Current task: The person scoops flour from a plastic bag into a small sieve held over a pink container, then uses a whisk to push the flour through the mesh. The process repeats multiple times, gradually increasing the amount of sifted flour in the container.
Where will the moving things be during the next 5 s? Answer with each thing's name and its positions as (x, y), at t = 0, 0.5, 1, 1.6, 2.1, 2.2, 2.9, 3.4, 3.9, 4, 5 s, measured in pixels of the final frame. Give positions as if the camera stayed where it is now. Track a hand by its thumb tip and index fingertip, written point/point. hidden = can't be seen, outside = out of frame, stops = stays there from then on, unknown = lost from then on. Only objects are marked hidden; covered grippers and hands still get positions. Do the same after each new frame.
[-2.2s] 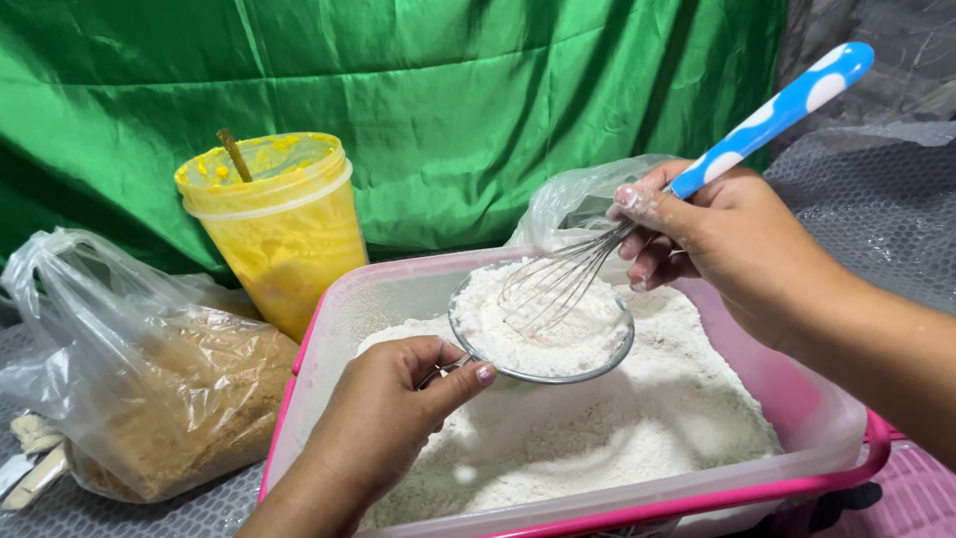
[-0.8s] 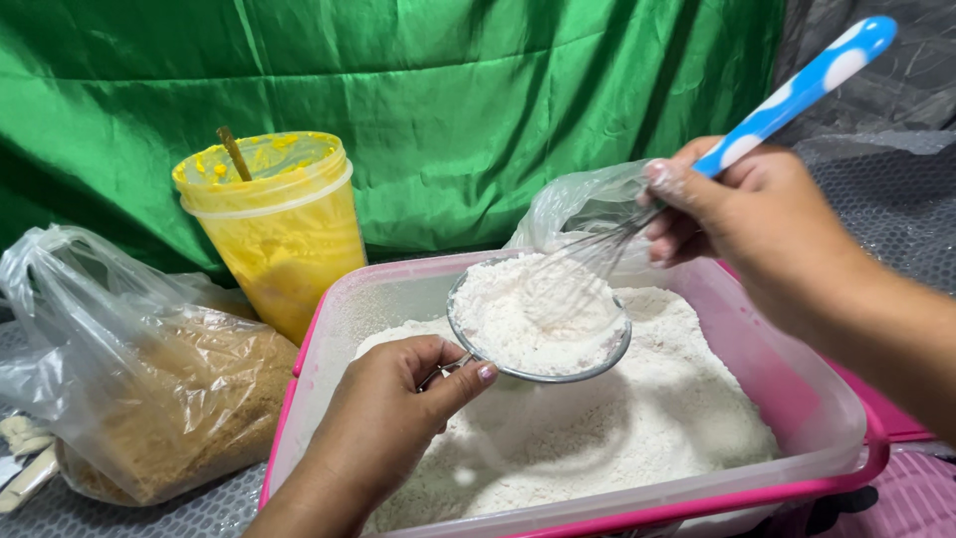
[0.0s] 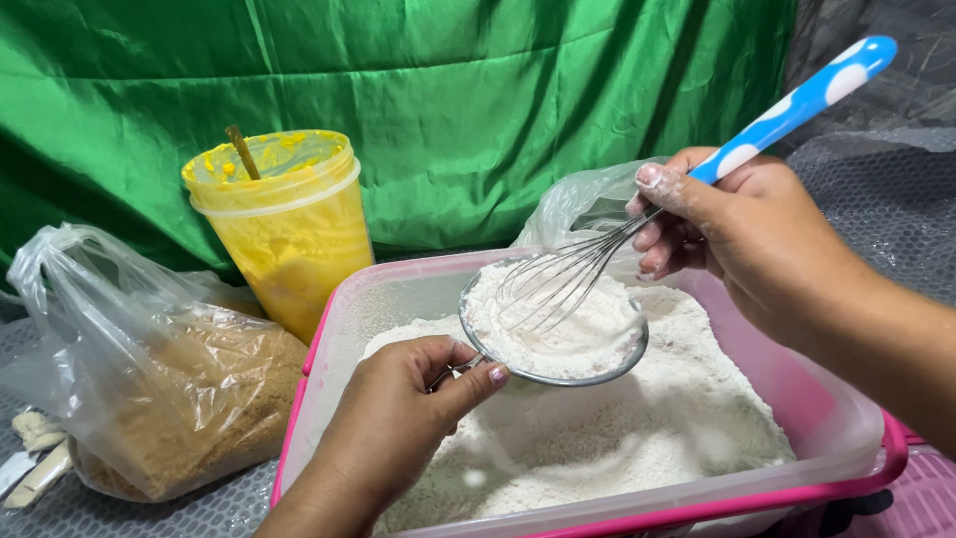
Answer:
small round metal sieve: (553, 320) (555, 326) (554, 322) (541, 320) (548, 316) (556, 321) (563, 329) (546, 317) (526, 279) (526, 278) (545, 309)
whisk with blue polka-dot handle: (695, 181) (698, 182) (724, 183) (718, 188) (717, 189) (733, 180) (736, 172) (743, 169) stops
left hand: (507, 374)/(491, 388) (509, 376)/(492, 390) (506, 376)/(485, 384) (493, 373)/(469, 386) (490, 375)/(477, 385) (497, 378)/(485, 388) (499, 384)/(491, 395) (492, 374)/(480, 390) (488, 354)/(474, 365) (488, 350)/(478, 369) (496, 369)/(486, 386)
right hand: (656, 180)/(647, 208) (664, 174)/(658, 200) (689, 163)/(682, 196) (686, 174)/(676, 203) (687, 169)/(680, 205) (690, 165)/(684, 198) (689, 154)/(682, 189) (695, 158)/(689, 194) (700, 132)/(686, 175) (702, 129)/(689, 173) (694, 141)/(684, 186)

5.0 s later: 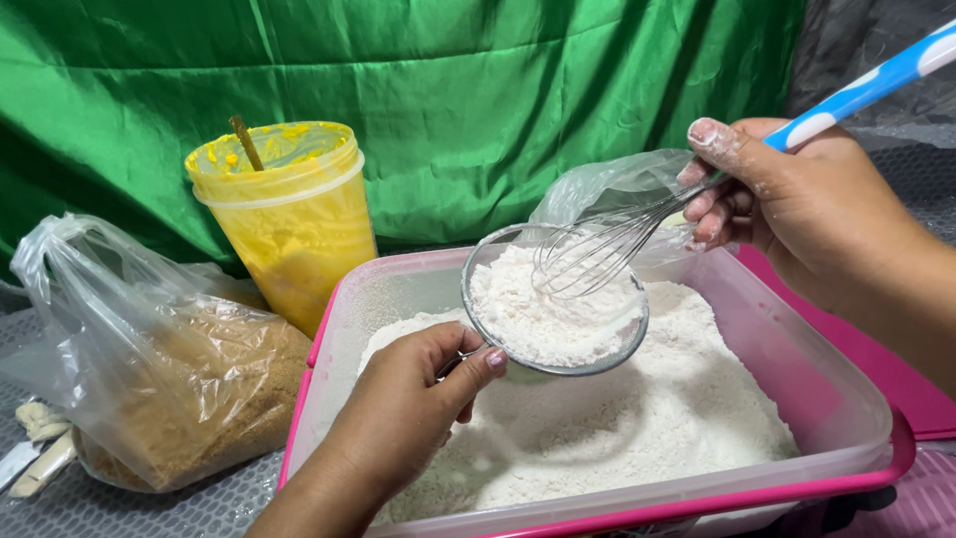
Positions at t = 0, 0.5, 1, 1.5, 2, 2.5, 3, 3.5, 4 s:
whisk with blue polka-dot handle: (757, 152) (749, 164) (743, 158) (740, 163) (734, 164) (727, 173) (735, 164) (729, 162) (729, 159)
right hand: (708, 131)/(697, 177) (702, 144)/(688, 188) (698, 140)/(686, 181) (697, 142)/(683, 186) (691, 139)/(674, 186) (687, 148)/(672, 197) (692, 142)/(679, 191) (683, 139)/(673, 186) (674, 146)/(669, 182)

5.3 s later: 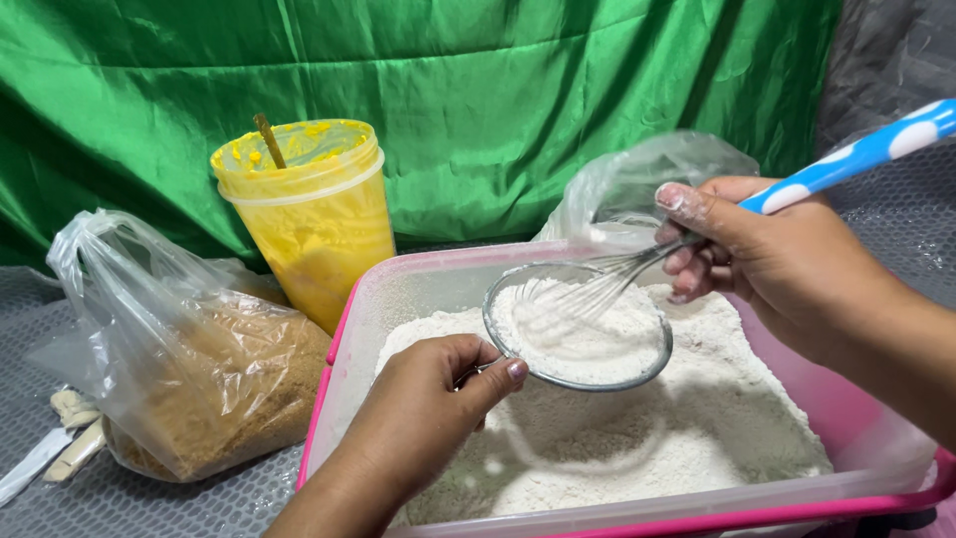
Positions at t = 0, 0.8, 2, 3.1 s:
whisk with blue polka-dot handle: (736, 212) (768, 198) (785, 175) (767, 199)
right hand: (680, 198)/(670, 227) (709, 182)/(705, 226) (725, 157)/(717, 193) (704, 188)/(690, 215)

